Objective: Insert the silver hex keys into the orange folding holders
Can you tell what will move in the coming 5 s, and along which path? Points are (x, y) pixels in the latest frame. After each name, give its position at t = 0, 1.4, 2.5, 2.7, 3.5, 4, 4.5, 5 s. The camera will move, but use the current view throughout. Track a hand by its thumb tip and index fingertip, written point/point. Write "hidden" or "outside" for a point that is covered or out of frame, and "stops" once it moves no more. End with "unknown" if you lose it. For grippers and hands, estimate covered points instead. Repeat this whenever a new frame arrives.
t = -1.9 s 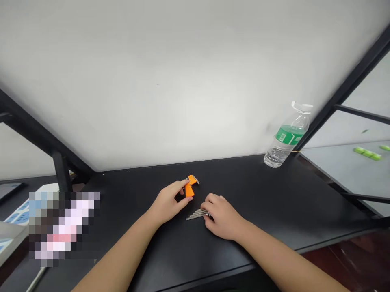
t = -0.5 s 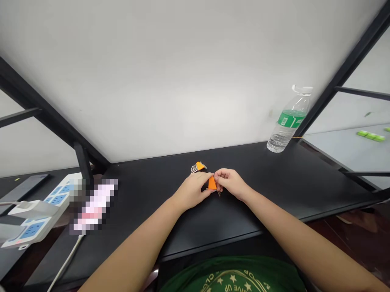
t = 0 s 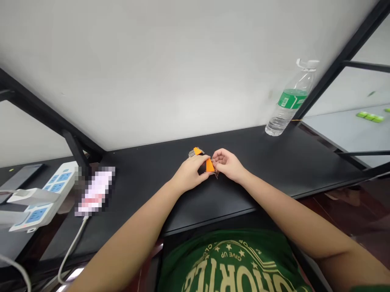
orange hex key holder: (210, 166) (207, 162) (202, 160) (202, 160) (203, 159) (200, 162) (197, 155) (200, 157)
large silver hex key: (207, 179) (207, 179) (207, 179) (207, 179) (207, 179) (208, 177) (208, 159) (211, 163)
left hand: (210, 173)/(210, 160) (208, 170)/(208, 157) (204, 167)/(205, 155) (205, 167)/(205, 156) (205, 167)/(205, 156) (201, 169)/(204, 156) (200, 164)/(199, 150) (202, 166)/(202, 153)
right hand: (213, 166)/(213, 159) (215, 162)/(212, 158) (222, 164)/(221, 163) (223, 164)/(220, 165) (216, 175)/(214, 171) (217, 174)/(216, 176) (215, 158)/(210, 160) (218, 158)/(213, 161)

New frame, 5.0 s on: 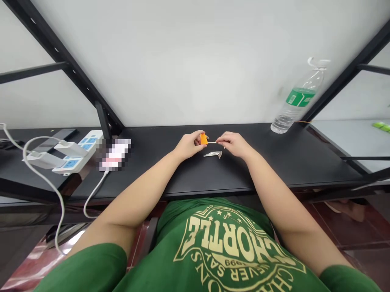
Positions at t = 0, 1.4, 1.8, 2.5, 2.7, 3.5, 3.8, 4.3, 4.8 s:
orange hex key holder: (204, 140) (203, 142) (203, 143) (203, 142) (201, 143) (204, 144) (204, 145) (210, 148) (206, 144)
large silver hex key: (213, 143) (207, 148) (207, 149) (207, 148) (205, 148) (208, 149) (208, 150) (215, 154) hidden
silver hex key: hidden hidden hidden hidden (211, 153) (212, 145) (212, 146) (215, 147) (214, 143)
left hand: (205, 147)/(206, 136) (203, 148)/(207, 138) (204, 149)/(208, 139) (204, 147)/(205, 142) (202, 148)/(202, 143) (203, 149)/(208, 139) (203, 150)/(208, 139) (209, 152)/(211, 145) (206, 150)/(209, 140)
right hand: (220, 142)/(215, 145) (222, 150)/(219, 150) (219, 147)/(218, 149) (211, 145)/(214, 148) (218, 154)/(217, 155) (218, 149)/(217, 149) (219, 149)/(218, 149) (211, 148)/(216, 149) (215, 141)/(220, 142)

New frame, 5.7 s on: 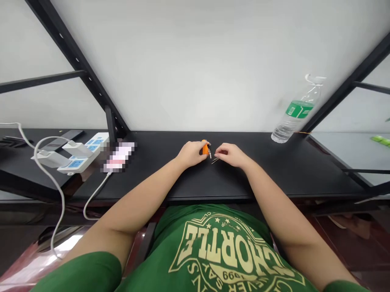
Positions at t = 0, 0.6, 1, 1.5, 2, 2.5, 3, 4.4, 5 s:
orange hex key holder: (205, 149) (205, 152) (206, 152) (208, 152) (210, 155) (206, 151) (206, 153) (211, 156) (209, 154)
silver hex key: (215, 160) (216, 159) (216, 152) (215, 152) (218, 155) hidden hidden hidden hidden
left hand: (205, 154)/(208, 148) (205, 156)/(208, 148) (206, 157)/(211, 147) (207, 157)/(212, 146) (210, 159)/(214, 151) (207, 156)/(211, 148) (207, 158)/(210, 151) (210, 158)/(215, 152) (208, 159)/(214, 148)
right hand: (216, 155)/(217, 157) (224, 161)/(224, 164) (223, 158)/(222, 157) (223, 159)/(220, 157) (221, 156)/(221, 157) (220, 150)/(222, 153) (224, 158)/(224, 161) (211, 151)/(218, 152) (222, 155)/(219, 155)

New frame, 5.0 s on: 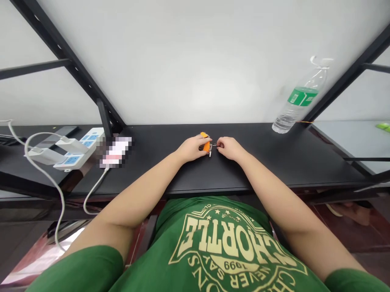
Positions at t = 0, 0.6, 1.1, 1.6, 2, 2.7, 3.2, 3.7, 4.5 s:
right hand: (220, 147)/(218, 148) (221, 154)/(222, 152) (219, 149)/(217, 149) (219, 149)/(219, 149) (213, 147)/(220, 147) (215, 142)/(217, 143) (209, 141)/(217, 149) (212, 142)/(218, 150) (209, 150)/(204, 142)

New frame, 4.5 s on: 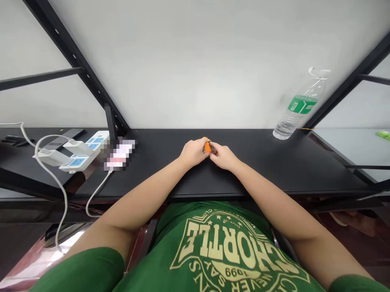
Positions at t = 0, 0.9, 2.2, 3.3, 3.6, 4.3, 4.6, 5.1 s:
orange hex key holder: (208, 148) (208, 148) (215, 155) (214, 151) (215, 152) (229, 146) (231, 146) (235, 145)
orange hex key holder: (206, 139) (206, 139) (206, 139) (206, 139) (206, 139) (207, 140) (205, 141) (205, 152)
left hand: (208, 152)/(208, 145) (207, 154)/(210, 142) (211, 158)/(216, 151) (213, 154)/(214, 147) (213, 155)/(216, 149) (208, 145)/(208, 136) (208, 146)/(204, 141) (207, 157)/(206, 148)
right hand: (211, 154)/(207, 146) (226, 154)/(225, 156) (214, 149)/(220, 150) (215, 150)/(217, 150) (216, 151)/(219, 149) (230, 146)/(230, 144) (225, 144)/(225, 143) (206, 157)/(209, 152)

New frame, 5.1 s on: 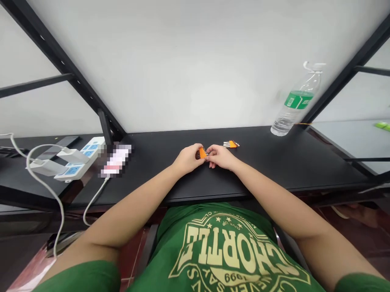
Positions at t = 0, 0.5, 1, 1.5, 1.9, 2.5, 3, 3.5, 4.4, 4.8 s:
orange hex key holder: (202, 153) (203, 153) (203, 154) (203, 154) (201, 154) (194, 150) (197, 151) (207, 154) (199, 148) (198, 149)
right hand: (203, 158)/(207, 153) (206, 160)/(207, 156) (208, 156)/(214, 153) (205, 157)/(210, 152) (209, 155)/(214, 152) (219, 154)/(218, 156) (218, 157)/(217, 157) (206, 149)/(206, 150) (218, 140)/(222, 148) (220, 148)/(224, 155)

